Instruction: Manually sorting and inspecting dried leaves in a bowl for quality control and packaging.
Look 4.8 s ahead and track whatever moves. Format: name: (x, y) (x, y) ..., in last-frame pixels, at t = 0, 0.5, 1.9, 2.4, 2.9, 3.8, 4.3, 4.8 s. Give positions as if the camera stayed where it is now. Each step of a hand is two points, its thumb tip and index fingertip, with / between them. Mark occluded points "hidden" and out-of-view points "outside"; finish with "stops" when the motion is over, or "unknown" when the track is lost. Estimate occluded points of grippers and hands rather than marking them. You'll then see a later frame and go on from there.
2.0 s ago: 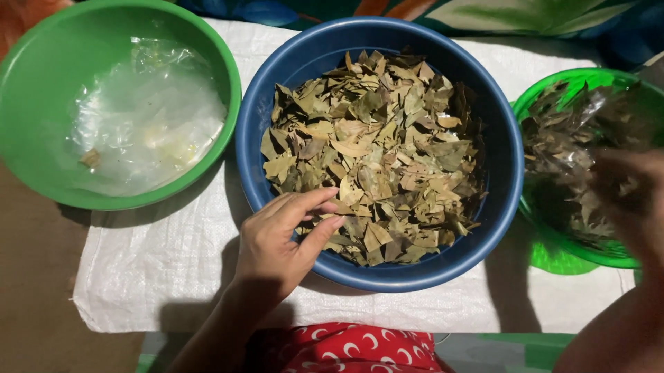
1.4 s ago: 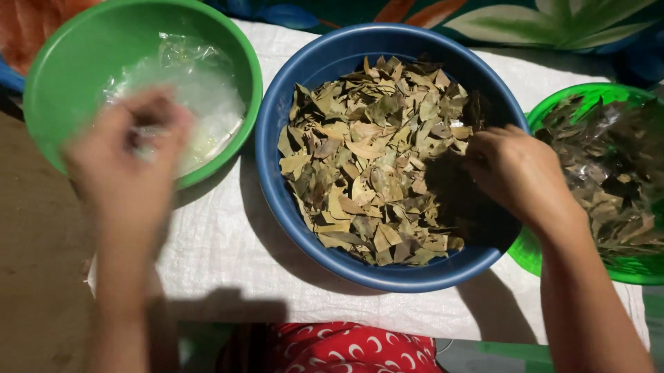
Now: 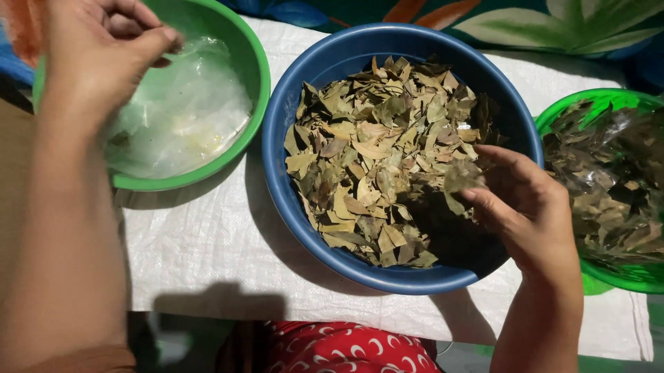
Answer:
small clear plastic bag: (189, 57) (374, 154) (415, 177) (420, 193) (413, 192) (398, 190) stops
dried olive-green bay leaf: (461, 182) (450, 183) (470, 183) (468, 168) (450, 169) (441, 172) (453, 166) (431, 175)
left hand: (177, 33)/(161, 31) (361, 162)/(359, 164) (405, 178)/(404, 175) (412, 202)/(405, 187) (403, 196)/(402, 190) (399, 190)/(395, 188) (388, 186)/(389, 183) (389, 187)/(394, 181)
right hand: (465, 192)/(477, 152) (446, 191)/(465, 182) (467, 191)/(486, 183) (474, 173)/(494, 164) (447, 172)/(459, 152) (443, 175)/(470, 175) (461, 167)/(489, 175) (436, 179)/(459, 171)

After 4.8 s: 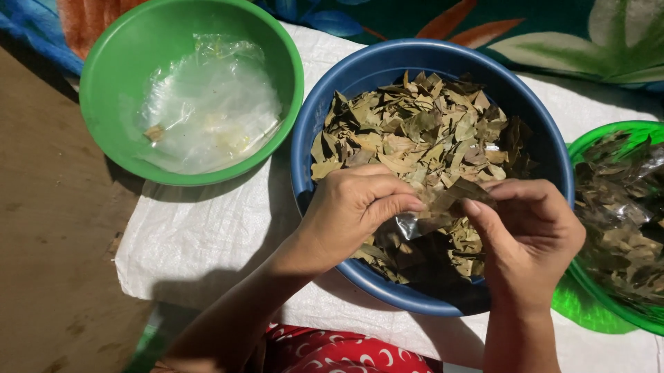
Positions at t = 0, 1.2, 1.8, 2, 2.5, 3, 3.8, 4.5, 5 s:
small clear plastic bag: (423, 211) (424, 213) (427, 209) (426, 210) (429, 230) (381, 181) (394, 188) (399, 201) (400, 203)
dried olive-green bay leaf: (461, 196) (444, 202) (439, 204) (432, 209) (429, 231) (365, 186) (381, 190) (389, 202) (388, 210)
broad dried green bay leaf: hidden hidden hidden hidden hidden (438, 123) (474, 165) (449, 172) (462, 170)
left hand: (418, 205)/(423, 199) (418, 216)/(422, 170) (428, 208)/(436, 170) (434, 227)/(439, 169) (422, 236)/(430, 223) (382, 195)/(380, 192) (393, 194)/(405, 191) (399, 195)/(407, 211) (393, 194)/(372, 228)
right hand: (465, 200)/(490, 194) (455, 208)/(476, 167) (444, 218)/(452, 213) (443, 222)/(467, 200) (446, 233)/(446, 229) (447, 131)/(448, 117) (473, 177)/(481, 158) (444, 175)/(455, 163) (459, 171)/(474, 158)

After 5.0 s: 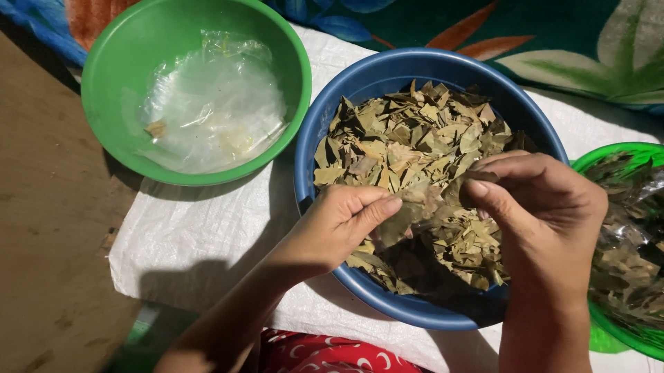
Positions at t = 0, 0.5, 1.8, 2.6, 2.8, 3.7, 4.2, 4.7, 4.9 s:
small clear plastic bag: (405, 214) (406, 221) (393, 204) (410, 208) (409, 215) (424, 224) (400, 222) (394, 211) (398, 215)
dried olive-green bay leaf: (392, 221) (395, 229) (389, 206) hidden hidden hidden hidden hidden hidden
broad dried green bay leaf: (469, 185) (444, 211) (455, 165) (427, 204) (420, 216) (426, 224) hidden hidden hidden
small dried bay leaf piece: hidden hidden hidden hidden hidden hidden hidden (460, 232) (483, 233)
left hand: (397, 205)/(374, 238) (399, 208)/(411, 217) (382, 188)/(407, 204) (412, 233)/(413, 177) (417, 235)/(423, 180) (418, 236)/(428, 173) (401, 238)/(408, 208) (382, 227)/(396, 209) (389, 240)/(408, 220)
right hand: (466, 186)/(482, 174) (447, 219)/(447, 209) (462, 162)/(472, 151) (439, 204)/(454, 190) (428, 216)/(438, 193) (441, 233)/(450, 234) (453, 272)/(438, 250) (474, 251)/(465, 233) (491, 247)/(490, 227)

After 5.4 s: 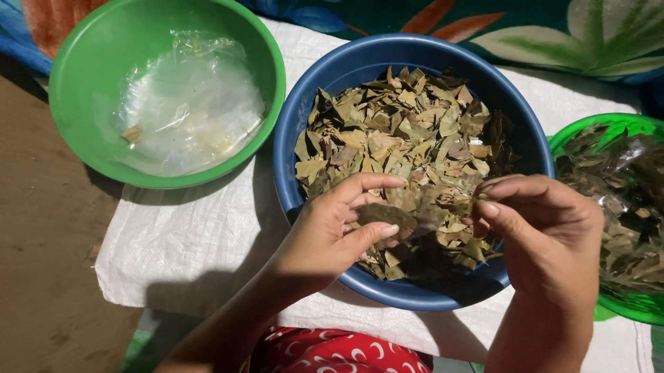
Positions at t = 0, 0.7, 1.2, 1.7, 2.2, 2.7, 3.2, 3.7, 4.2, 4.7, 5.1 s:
small clear plastic bag: (397, 216) (406, 223) (420, 226) (376, 201) (385, 202) (398, 215) (395, 213) (390, 211) (392, 208) (393, 211) (396, 213)
small dried bay leaf piece: (472, 205) (422, 220) hidden hidden hidden hidden hidden hidden hidden hidden hidden
dried brown bay leaf: hidden hidden hidden hidden (446, 184) (440, 191) (442, 182) (416, 196) (466, 158) (422, 185) (432, 198)
left hand: (389, 232)/(401, 189) (402, 237)/(418, 176) (423, 244)/(441, 185) (378, 214)/(388, 165) (378, 208)/(387, 153) (394, 226)/(404, 157) (396, 225)/(402, 149) (392, 220)/(397, 145) (388, 209)/(392, 138) (392, 222)/(388, 135) (396, 227)/(397, 141)
right hand: (480, 209)/(488, 196) (431, 230)/(420, 219) (439, 221)/(441, 215) (422, 195)/(395, 193) (459, 190)/(455, 170) (453, 195)/(461, 184) (450, 191)/(469, 185) (427, 203)/(440, 197) (468, 170)/(492, 166) (436, 193)/(454, 183) (445, 209)/(436, 213)

